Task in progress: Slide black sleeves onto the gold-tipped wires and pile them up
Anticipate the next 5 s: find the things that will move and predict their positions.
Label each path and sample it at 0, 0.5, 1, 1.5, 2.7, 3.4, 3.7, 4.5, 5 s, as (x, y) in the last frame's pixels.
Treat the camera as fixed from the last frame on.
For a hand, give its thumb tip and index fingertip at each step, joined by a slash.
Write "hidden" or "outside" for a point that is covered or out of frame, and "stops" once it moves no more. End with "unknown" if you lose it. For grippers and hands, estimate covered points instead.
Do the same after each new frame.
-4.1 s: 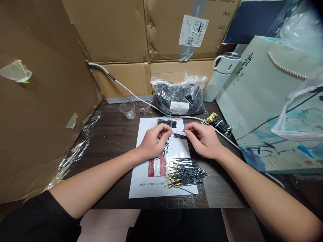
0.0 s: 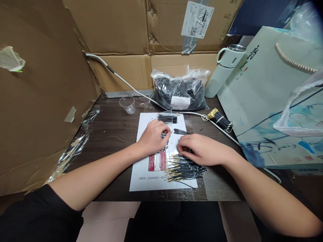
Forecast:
small black sleeve: (171, 132) (175, 128) (175, 127) (176, 128) (178, 130) (178, 131) (178, 131) (176, 129) hidden
left hand: (170, 132)/(169, 134) (173, 130)/(174, 129) (173, 129)/(174, 127) (174, 130)/(176, 130) (176, 134)/(178, 132) (177, 134)/(178, 133) (177, 134)/(177, 133) (169, 137)/(167, 135) (168, 136)/(167, 134)
right hand: (183, 152)/(183, 156) (183, 152)/(185, 156) (186, 134)/(184, 135) (187, 131)/(185, 135) (185, 130)/(182, 132) (184, 131)/(181, 131) (185, 131)/(182, 132) (185, 130)/(183, 131) (183, 148)/(182, 150)

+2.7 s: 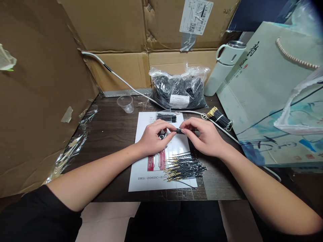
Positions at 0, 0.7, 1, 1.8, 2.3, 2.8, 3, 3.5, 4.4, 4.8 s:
left hand: (175, 133)/(177, 132) (176, 133)/(177, 132) (176, 133)/(176, 132) (168, 137)/(166, 134) (167, 135)/(166, 134) (169, 135)/(169, 137) (169, 134)/(169, 137) (170, 134)/(171, 136) (173, 127)/(175, 126) (174, 129)/(176, 127)
right hand: (184, 130)/(181, 131) (183, 130)/(180, 131) (184, 130)/(181, 131) (184, 130)/(182, 131) (183, 148)/(181, 149) (184, 152)/(185, 157) (183, 151)/(185, 157) (181, 152)/(184, 156) (187, 129)/(186, 132) (187, 129)/(185, 132)

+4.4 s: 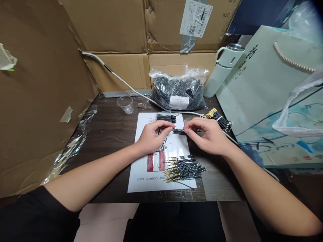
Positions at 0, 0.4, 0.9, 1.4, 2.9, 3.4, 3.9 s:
left hand: (173, 128)/(175, 127) (173, 130)/(176, 128) (175, 132)/(178, 131) (174, 134)/(175, 131) (164, 138)/(165, 139) (157, 151)/(158, 153) (165, 148)/(167, 149)

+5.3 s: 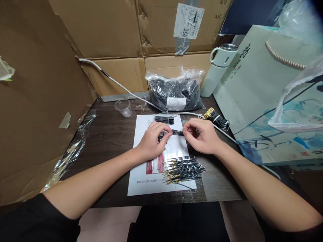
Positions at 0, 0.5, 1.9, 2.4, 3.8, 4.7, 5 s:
black gold-tipped wire: (180, 131) (180, 131) (177, 131) (177, 131) (177, 132) (175, 135) (173, 137)
left hand: (170, 134)/(172, 135) (171, 133)/(172, 134) (173, 136)/(173, 135) (173, 137)/(173, 135) (149, 138)/(152, 139) (154, 147)/(154, 151) (160, 143)/(162, 143)
right hand: (186, 133)/(186, 135) (186, 132)/(186, 135) (182, 134)/(181, 136) (181, 134)/(180, 135) (181, 131)/(182, 133) (179, 136)/(180, 138) (177, 137)/(178, 141)

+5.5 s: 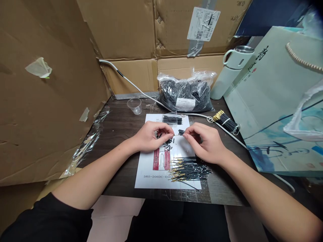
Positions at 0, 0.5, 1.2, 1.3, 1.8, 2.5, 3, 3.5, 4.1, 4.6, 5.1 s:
black gold-tipped wire: (182, 135) (181, 136) (181, 135) (180, 136) (180, 135) (182, 134) (182, 136) (183, 135) (181, 131) stops
small black sleeve: hidden hidden hidden hidden hidden hidden hidden hidden (173, 132) (173, 126) (175, 129)
left hand: (172, 136)/(174, 137) (174, 137)/(175, 137) (175, 138)/(176, 137) (175, 137)/(176, 138) (174, 138)/(176, 138) (160, 139)/(163, 139) (161, 143)/(164, 144) (160, 144)/(164, 145) (173, 137)/(173, 135) (172, 128)/(173, 127) (174, 131)/(175, 130)
right hand: (186, 136)/(187, 139) (185, 136)/(185, 140) (184, 136)/(185, 140) (184, 136)/(185, 139) (184, 136)/(184, 140) (186, 134)/(187, 137) (186, 135)/(187, 138) (186, 136)/(187, 139) (184, 132)/(184, 135) stops

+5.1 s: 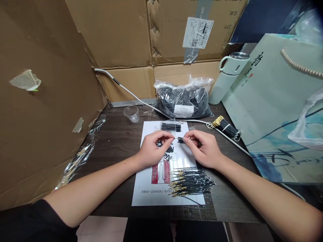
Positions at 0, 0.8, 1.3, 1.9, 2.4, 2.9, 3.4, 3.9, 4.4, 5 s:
left hand: (173, 140)/(174, 139) (173, 140)/(174, 140) (174, 144)/(177, 143) (175, 144)/(176, 142) (174, 144)/(176, 143) (174, 144)/(176, 143) (172, 145)/(173, 144) (170, 145)/(172, 147) stops
right hand: (185, 139)/(185, 141) (186, 139)/(185, 142) (183, 142)/(183, 145) (183, 141)/(183, 145) (183, 141)/(182, 145) (183, 142)/(182, 145) (187, 136)/(187, 138) (187, 141)/(186, 142) (187, 158)/(187, 158) (188, 167)/(190, 171)

